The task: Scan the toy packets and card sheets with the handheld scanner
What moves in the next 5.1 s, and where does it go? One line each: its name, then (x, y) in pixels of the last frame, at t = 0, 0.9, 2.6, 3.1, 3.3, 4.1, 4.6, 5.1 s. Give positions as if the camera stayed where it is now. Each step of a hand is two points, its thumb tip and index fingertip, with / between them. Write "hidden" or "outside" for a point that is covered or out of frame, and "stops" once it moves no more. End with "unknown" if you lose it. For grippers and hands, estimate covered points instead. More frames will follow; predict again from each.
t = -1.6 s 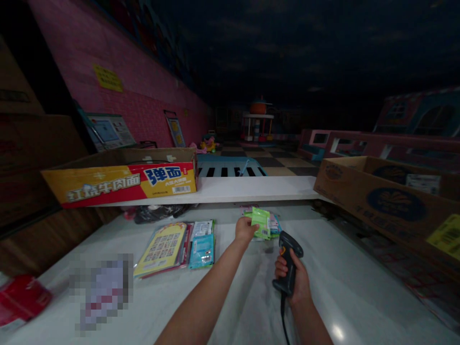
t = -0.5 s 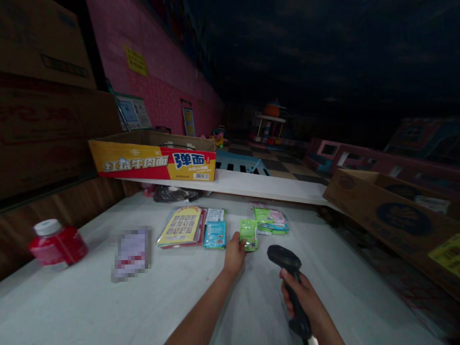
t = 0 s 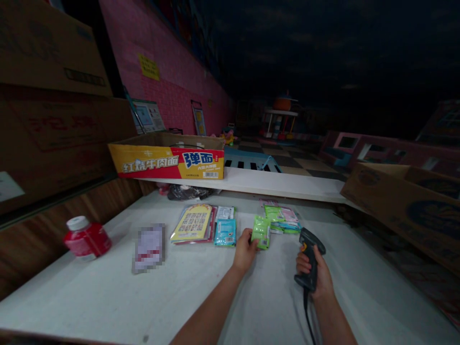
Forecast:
black handheld barcode scanner: (310, 256) (311, 256) (310, 253) (311, 252) (310, 252) (316, 284) (312, 256) (316, 255)
green toy packet: (261, 233) hidden (225, 211) stops
green toy packet: (273, 214) (273, 214) (274, 212) (273, 213) (267, 226) (263, 231) (263, 233) (239, 228)
right hand: (311, 245)/(304, 249) (312, 246)/(307, 250) (311, 243)/(305, 246) (311, 243)/(305, 245) (310, 243)/(305, 247) (307, 276)/(306, 284) (315, 244)/(308, 248) (319, 248)/(312, 249)

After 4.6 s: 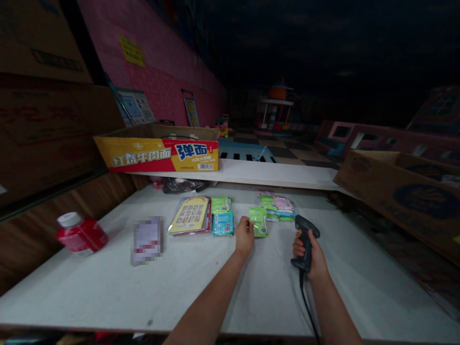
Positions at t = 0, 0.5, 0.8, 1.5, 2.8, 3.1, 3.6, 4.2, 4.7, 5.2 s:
black handheld barcode scanner: (305, 240) (308, 239) (309, 241) (308, 241) (308, 236) (308, 238) (304, 258) (305, 237) (307, 241) (308, 241)
green toy packet: (258, 221) (235, 217) (224, 219) (223, 219) (222, 223) stops
green toy packet: (267, 201) (267, 201) (267, 201) (267, 201) (267, 203) (261, 215) (258, 215) (257, 215) (249, 215) (235, 211)
left hand: (253, 222)/(252, 224) (234, 222)/(229, 217) (219, 223)/(216, 216) (233, 236)/(237, 224) (265, 209)/(259, 211) (259, 221)/(256, 222) (256, 220)/(255, 222) (256, 221)/(256, 224) (245, 220)/(243, 221) unknown
right hand: (308, 228)/(301, 233) (311, 232)/(305, 234) (312, 233)/(306, 235) (311, 233)/(305, 234) (310, 228)/(303, 230) (308, 229)/(302, 232) (297, 248)/(294, 254) (305, 229)/(298, 234) (309, 232)/(303, 234) (309, 233)/(303, 234)

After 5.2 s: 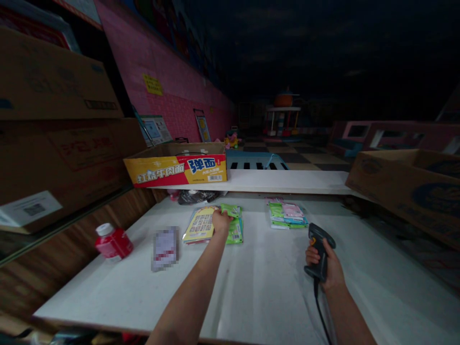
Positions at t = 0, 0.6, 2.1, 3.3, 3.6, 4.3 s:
black handheld barcode scanner: (320, 248) (320, 249) (321, 245) (306, 255) (318, 275) (317, 247)
green toy packet: (244, 219) (231, 215) stops
pink toy packet: (293, 210) (293, 210) (292, 211) (265, 227) stops
right hand: (320, 240)/(314, 242) (320, 240)/(316, 242) (325, 235)/(317, 238) (300, 244)/(297, 252) (308, 268)/(308, 275) (318, 238)/(311, 241)

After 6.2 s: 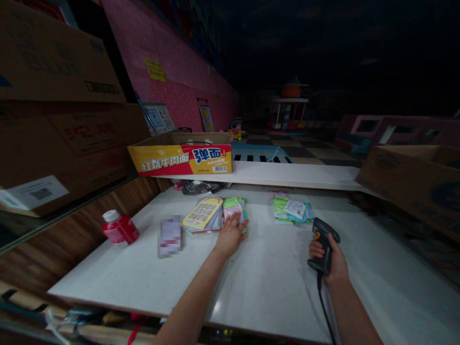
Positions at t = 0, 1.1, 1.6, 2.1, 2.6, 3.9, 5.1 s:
black handheld barcode scanner: (323, 242) (325, 244) (324, 243) (323, 243) (324, 239) (318, 260) (327, 245)
white toy packet: (295, 208) (295, 208) (295, 208) (295, 208) (297, 204) (278, 225) (270, 220)
left hand: (244, 237)/(248, 221) (219, 230)/(204, 219) (242, 236)/(251, 229) (244, 233)/(252, 225) (291, 207)/(287, 203) (272, 224)/(272, 223) (264, 222)/(261, 222)
right hand: (326, 235)/(319, 236) (325, 238)/(320, 238) (325, 237)/(320, 237) (325, 233)/(319, 235) (328, 230)/(320, 233) (309, 257)/(310, 260) (329, 236)/(322, 237)

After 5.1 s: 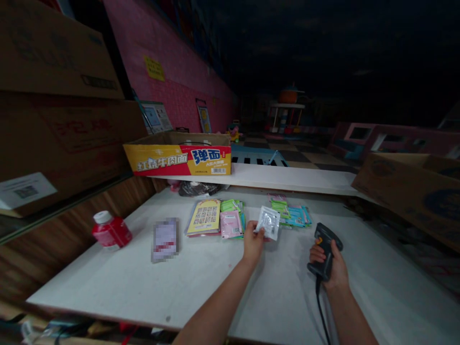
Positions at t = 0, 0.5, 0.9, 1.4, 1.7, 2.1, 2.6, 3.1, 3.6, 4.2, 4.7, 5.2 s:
black handheld barcode scanner: (326, 248) (325, 247) (324, 247) (323, 243) (322, 241) (323, 241) (314, 247) (315, 271) (321, 246) (323, 249) stops
white toy packet: (269, 222) (230, 206) (230, 205) stops
green toy packet: (280, 208) (280, 208) (280, 208) (280, 208) (279, 203) (276, 205) (270, 219) (270, 220) (270, 221) (263, 222) (229, 213) (230, 217)
left hand: (263, 224)/(259, 225) (226, 208)/(225, 206) (232, 215)/(233, 212) (259, 214)/(260, 210) (279, 207)/(269, 204) (277, 209)/(272, 207) (269, 225)/(266, 225) (267, 226)/(266, 226) (268, 227)/(266, 228) (264, 224)/(260, 225) (224, 218)/(222, 216) (237, 231)/(238, 220)
right hand: (328, 239)/(321, 240) (327, 239)/(320, 240) (326, 239)/(320, 239) (325, 235)/(318, 237) (327, 233)/(317, 235) (328, 232)/(319, 235) (311, 236)/(305, 242) (306, 260)/(304, 268) (322, 237)/(314, 241) (325, 242)/(319, 242) stops

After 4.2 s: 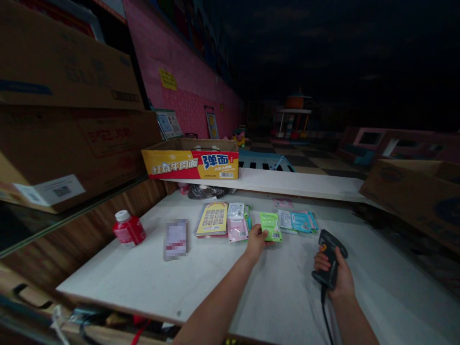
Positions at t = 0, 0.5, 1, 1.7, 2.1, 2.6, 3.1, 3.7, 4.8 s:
black handheld barcode scanner: (330, 255) (330, 255) (330, 257) (331, 251) (331, 250) (331, 250) (327, 252) (322, 271) (327, 250)
green toy packet: (270, 226) (237, 215) (237, 220) stops
blue toy packet: (300, 221) (300, 221) (300, 221) (300, 221) (301, 215) (305, 214) (274, 223) (275, 223) (253, 207)
left hand: (271, 228)/(266, 229) (232, 220)/(230, 219) (244, 233)/(245, 223) (266, 229)/(266, 220) (300, 218)/(293, 214) (303, 220)/(295, 212) (275, 228)/(273, 228) (272, 229)/(272, 230) (248, 213)/(246, 211)
right hand: (332, 248)/(326, 248) (333, 249)/(326, 249) (332, 248)/(326, 248) (334, 241)/(326, 243) (335, 240)/(326, 243) (335, 239)/(326, 241) (328, 239)/(318, 242) (313, 262)/(312, 271) (328, 244)/(323, 244)

